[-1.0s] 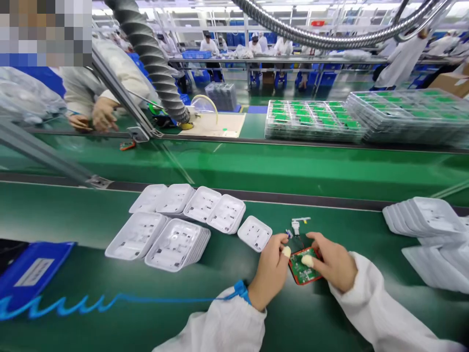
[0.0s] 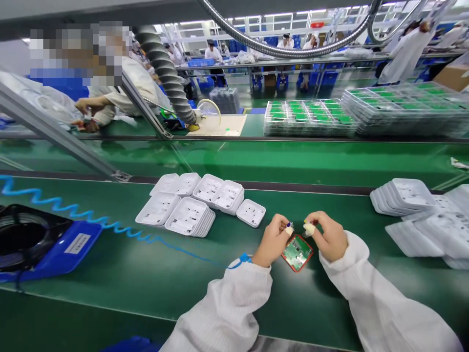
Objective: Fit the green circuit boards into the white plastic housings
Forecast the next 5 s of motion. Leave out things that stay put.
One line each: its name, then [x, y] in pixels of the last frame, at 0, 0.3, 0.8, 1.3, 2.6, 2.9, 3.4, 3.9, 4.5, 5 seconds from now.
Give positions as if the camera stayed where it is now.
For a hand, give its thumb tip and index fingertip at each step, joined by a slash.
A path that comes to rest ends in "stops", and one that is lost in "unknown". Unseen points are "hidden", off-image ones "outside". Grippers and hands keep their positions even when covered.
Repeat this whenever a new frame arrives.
green circuit board with orange rim: [297, 252] [291, 253] [290, 252] [292, 253] [282, 250] [290, 250] [288, 250] [286, 255] [289, 252] [291, 249]
white plastic housing: [251, 212] [251, 212] [251, 212] [251, 212] [259, 212] [252, 212] [258, 217] [274, 230] [276, 246] [275, 237]
left hand: [290, 230]/[290, 227] [290, 228]/[290, 234] [287, 228]/[289, 236] [287, 230]/[290, 237] [252, 214]/[258, 209] [242, 223]/[238, 228] [244, 220]/[244, 220] [262, 239]/[265, 215] [271, 234]/[273, 228] [266, 227]/[270, 222]
right hand: [309, 224]/[306, 223] [305, 229]/[296, 229] [302, 229]/[295, 230] [301, 230]/[294, 231] [287, 221]/[296, 223] [285, 221]/[286, 220] [276, 223]/[273, 222] [292, 234]/[282, 229] [285, 233]/[276, 229] [281, 226]/[279, 222]

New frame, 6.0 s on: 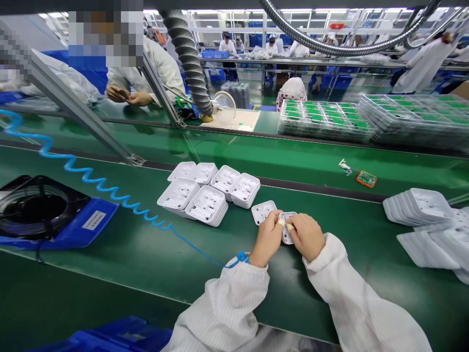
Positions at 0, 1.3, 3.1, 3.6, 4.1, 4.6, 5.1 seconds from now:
white plastic housing: [288, 228] [292, 233] [291, 162] stops
bunch of stacked white plastic housings: [207, 192] [207, 192] [215, 192] [207, 192] [198, 192] [199, 190] [188, 187]
left hand: [280, 222]/[284, 214] [282, 226]/[288, 215] [154, 172]/[163, 171] [166, 170]/[172, 165] [129, 169]/[137, 170] [153, 203]/[174, 194] [128, 227]/[137, 219]
right hand: [292, 226]/[289, 229] [294, 235]/[296, 240] [245, 187]/[246, 183] [224, 178]/[228, 180] unknown

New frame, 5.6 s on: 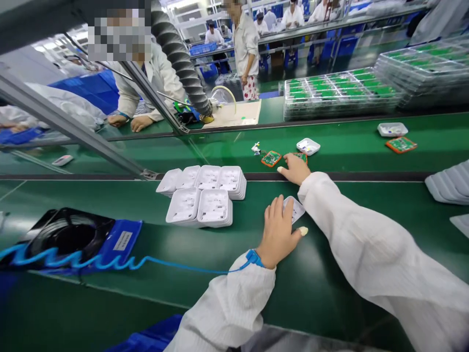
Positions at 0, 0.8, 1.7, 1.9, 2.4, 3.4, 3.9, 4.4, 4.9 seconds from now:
green circuit board with orange rim: [271, 158] [267, 158] [343, 250] [343, 250] [343, 250] [346, 241] [361, 238] [337, 231] [339, 229]
white plastic housing: [293, 208] [286, 210] [283, 201] [283, 197] [277, 203] stops
left hand: [302, 229]/[293, 202] [286, 214]/[288, 200] [293, 213]/[282, 195] [290, 214]/[279, 197] [343, 255]/[334, 235] [334, 210]/[327, 208] [342, 212]/[341, 210] [322, 202]/[321, 201] [319, 209]/[324, 202]
right hand: [278, 169]/[282, 160] [254, 162]/[269, 160] [356, 209]/[348, 206] [355, 212]/[347, 209] [325, 201]/[316, 194] [330, 196]/[324, 193] [338, 189]/[335, 191] [331, 202]/[324, 201] [335, 189]/[332, 188]

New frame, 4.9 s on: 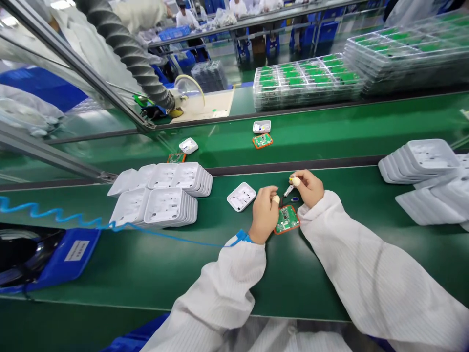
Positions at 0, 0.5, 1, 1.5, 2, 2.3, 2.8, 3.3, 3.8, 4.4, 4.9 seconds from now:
green circuit board with orange rim: [286, 219] [297, 221] [299, 220] [295, 228] [296, 229] [292, 230] [283, 226] [277, 234] [285, 227] [288, 231] [286, 227]
white plastic housing: [241, 197] [241, 197] [241, 197] [241, 197] [241, 197] [241, 197] [249, 193] [247, 195] [277, 198] [276, 210] [270, 208]
left hand: [276, 200]/[281, 193] [284, 202]/[282, 201] [293, 202]/[291, 202] [289, 207]/[294, 211] [288, 207]/[291, 212] [280, 200]/[283, 199] [235, 192]/[238, 189] [235, 194]/[238, 186] [267, 204]/[271, 184] [275, 206]/[278, 195] [267, 200]/[270, 194]
right hand: [293, 179]/[291, 178] [316, 196]/[314, 194] [312, 202]/[305, 201] [306, 207]/[298, 207] [301, 208]/[296, 211] [301, 199]/[296, 193] [282, 194]/[286, 195] [280, 203]/[282, 201] [288, 200]/[284, 193] [289, 205]/[279, 201] [279, 207]/[277, 198]

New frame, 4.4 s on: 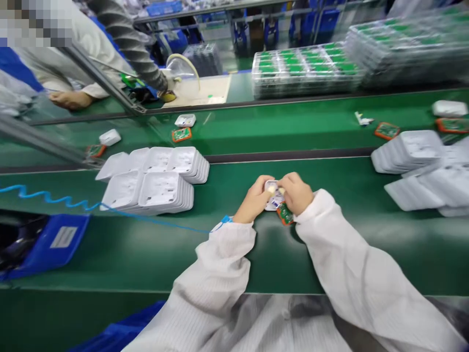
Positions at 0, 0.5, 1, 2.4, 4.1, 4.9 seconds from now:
green circuit board with orange rim: [286, 214] [283, 210] hidden [295, 199] [295, 199] hidden
green circuit board with orange rim: [387, 131] [387, 131] [387, 131] [387, 131] [283, 137] [315, 165]
left hand: [273, 191]/[276, 181] [266, 186]/[268, 180] [267, 182]/[272, 178] [268, 184]/[272, 177] [266, 192]/[271, 178] [265, 193]/[270, 178]
right hand: [286, 191]/[277, 187] [278, 192]/[276, 184] [276, 194]/[274, 193] [277, 192]/[275, 194] [282, 128]/[287, 133] [280, 201]/[284, 196]

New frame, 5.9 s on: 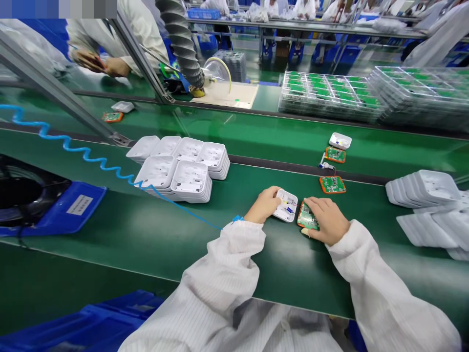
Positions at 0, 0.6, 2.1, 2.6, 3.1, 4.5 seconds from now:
green circuit board with orange rim: [309, 216] hidden [325, 160] [310, 137] stops
green circuit board with orange rim: [332, 184] [332, 184] [332, 184] [295, 213] [299, 221] [286, 232]
white plastic housing: [284, 205] [291, 203] [339, 137] [330, 138] stops
left hand: [278, 203]/[286, 193] [279, 202]/[288, 191] [282, 191]/[282, 182] [282, 196]/[286, 190] [305, 196]/[304, 193] [297, 207]/[296, 206]
right hand: [303, 228]/[303, 201] [292, 210]/[290, 210] [329, 158]/[329, 158] [322, 206]/[316, 202] [332, 200]/[329, 201] [308, 205]/[302, 204]

